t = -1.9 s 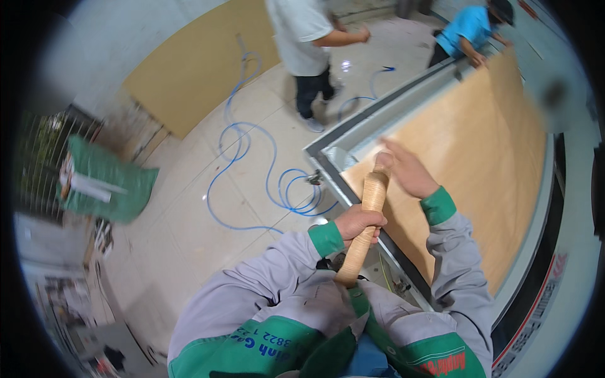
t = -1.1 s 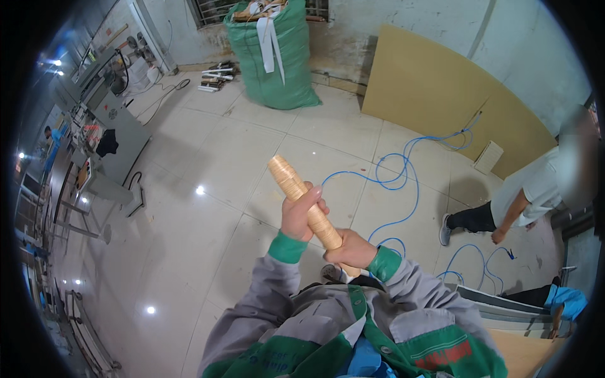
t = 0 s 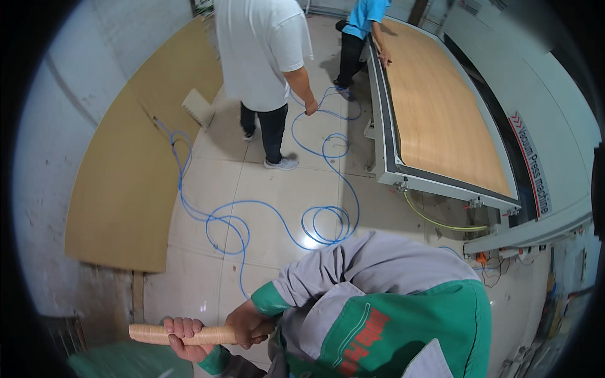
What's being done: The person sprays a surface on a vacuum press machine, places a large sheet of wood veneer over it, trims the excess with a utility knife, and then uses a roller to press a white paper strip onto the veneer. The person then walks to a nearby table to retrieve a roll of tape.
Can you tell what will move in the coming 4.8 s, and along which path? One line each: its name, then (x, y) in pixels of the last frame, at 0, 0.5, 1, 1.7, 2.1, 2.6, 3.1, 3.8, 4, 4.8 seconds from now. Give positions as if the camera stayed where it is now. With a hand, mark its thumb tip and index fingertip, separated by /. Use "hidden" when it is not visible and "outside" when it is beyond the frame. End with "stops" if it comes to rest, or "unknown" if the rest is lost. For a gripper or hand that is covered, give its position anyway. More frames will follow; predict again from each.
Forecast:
rolled wood veneer strip: (200, 335) (154, 195) (173, 95) (194, 45) (206, 33) (213, 21) (211, 23) (205, 18) (206, 17) (213, 19)
roll of masking tape: hidden hidden hidden (198, 18) (198, 18) (198, 18) (198, 18) (211, 10) (213, 8) (219, 9)
left hand: (165, 332)/(171, 331) (140, 179)/(144, 181) (173, 82)/(173, 86) (190, 38)/(190, 41) (201, 30)/(201, 35) (212, 27)/(212, 28) (213, 23)/(210, 28) (208, 15)/(207, 18) (211, 15)/(208, 18) (218, 17)/(215, 19)
right hand: (247, 344)/(245, 342) (175, 220)/(176, 219) (190, 113)/(192, 109) (202, 50)/(203, 53) (213, 27)/(217, 34) (213, 15)/(213, 19) (207, 17)/(210, 20) (212, 13)/(207, 16) (213, 13)/(208, 16) (219, 17)/(216, 20)

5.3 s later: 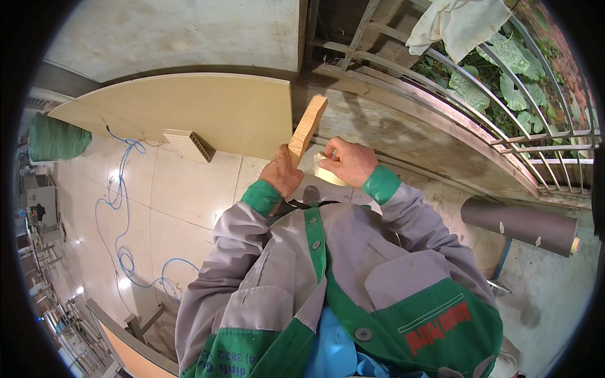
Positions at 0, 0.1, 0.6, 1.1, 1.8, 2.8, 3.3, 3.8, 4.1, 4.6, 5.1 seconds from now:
rolled wood veneer strip: (297, 151) (299, 152) (305, 150) (312, 150) (311, 145) (221, 177) (150, 197) (125, 252) (103, 254) (75, 264) (64, 246)
roll of masking tape: (330, 170) (333, 168) (318, 157) (328, 154) (338, 151) (368, 79) (266, 133) hidden hidden hidden hidden
left hand: (298, 173)/(282, 149) (301, 174)/(286, 151) (305, 173)/(295, 155) (312, 154)/(305, 149) (310, 143)/(314, 144) (197, 174)/(225, 169) (143, 208)/(150, 199) (119, 264)/(119, 252) (92, 253)/(97, 246) (70, 265)/(74, 261) (55, 243)/(58, 242)
right hand: (322, 164)/(333, 155) (322, 159)/(334, 151) (310, 151)/(323, 141) (315, 150)/(329, 142) (323, 148)/(330, 155) (354, 94)/(364, 85) (143, 220)/(134, 204) (123, 259)/(124, 257) (96, 254)/(101, 256) (73, 259)/(80, 259) (64, 247)/(64, 243)

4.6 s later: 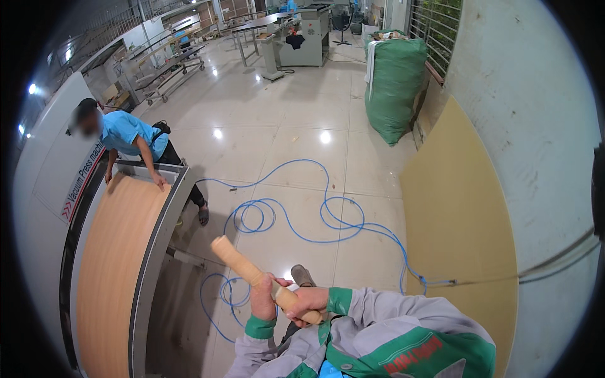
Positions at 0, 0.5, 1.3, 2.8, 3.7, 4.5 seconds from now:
rolled wood veneer strip: (268, 283) (279, 181) (282, 99) (363, 79) (380, 70) (380, 70)
left hand: (264, 276)/(274, 279) (280, 140)/(280, 144) (288, 61)/(286, 63) (326, 47)/(326, 51) (343, 49)/(340, 51) (324, 70)/(325, 74)
right hand: (288, 316)/(287, 317) (276, 169)/(281, 164) (289, 75)/(292, 77) (358, 59)/(359, 62) (381, 60)/(386, 63) (348, 59)/(350, 61)

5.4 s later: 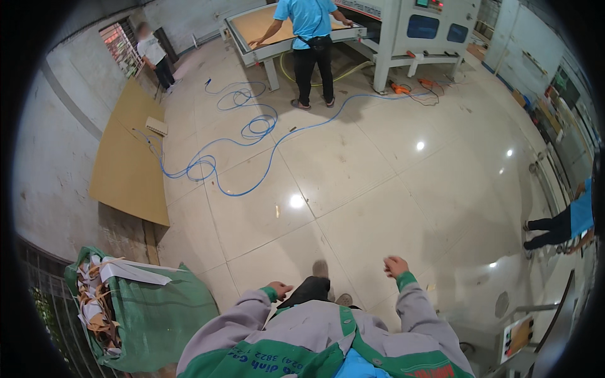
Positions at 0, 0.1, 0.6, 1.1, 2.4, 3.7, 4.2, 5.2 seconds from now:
large wood veneer sheet: (267, 25) (267, 25) (267, 25) (267, 25) (267, 25) (287, 32) (283, 24) (292, 28)
left hand: (293, 289)/(287, 294) (285, 283)/(279, 290) (281, 204)/(278, 209) (254, 166)/(252, 174) (264, 46)/(258, 50) (271, 52)/(266, 61) (281, 48)/(271, 51) (275, 52)/(268, 53)
right hand: (385, 261)/(386, 261) (374, 232)/(375, 232) (378, 214)/(383, 221) (326, 134)/(331, 137) (331, 36)/(338, 37) (350, 38)/(351, 39) (352, 41)/(352, 41) (347, 39)/(350, 42)

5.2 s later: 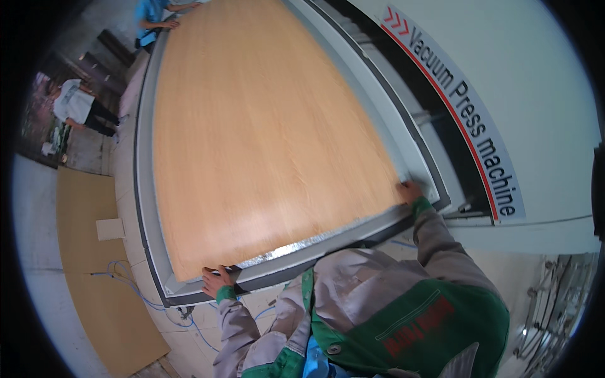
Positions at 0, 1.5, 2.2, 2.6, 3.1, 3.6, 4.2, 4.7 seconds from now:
large wood veneer sheet: (255, 118) (238, 111) (244, 112) stops
left hand: (219, 267)/(204, 269) (215, 259)/(217, 259) (249, 215)/(218, 217) (259, 229)/(218, 219) (263, 229)/(221, 219) (236, 229)/(210, 232) (233, 232)/(207, 233) (240, 226)/(211, 225)
right hand: (396, 185)/(398, 188) (398, 180)/(399, 181) (351, 160)/(371, 145) (356, 161)/(379, 151) (350, 167)/(365, 147) (347, 183)/(357, 159) (336, 192)/(346, 169) (382, 282)/(395, 272)

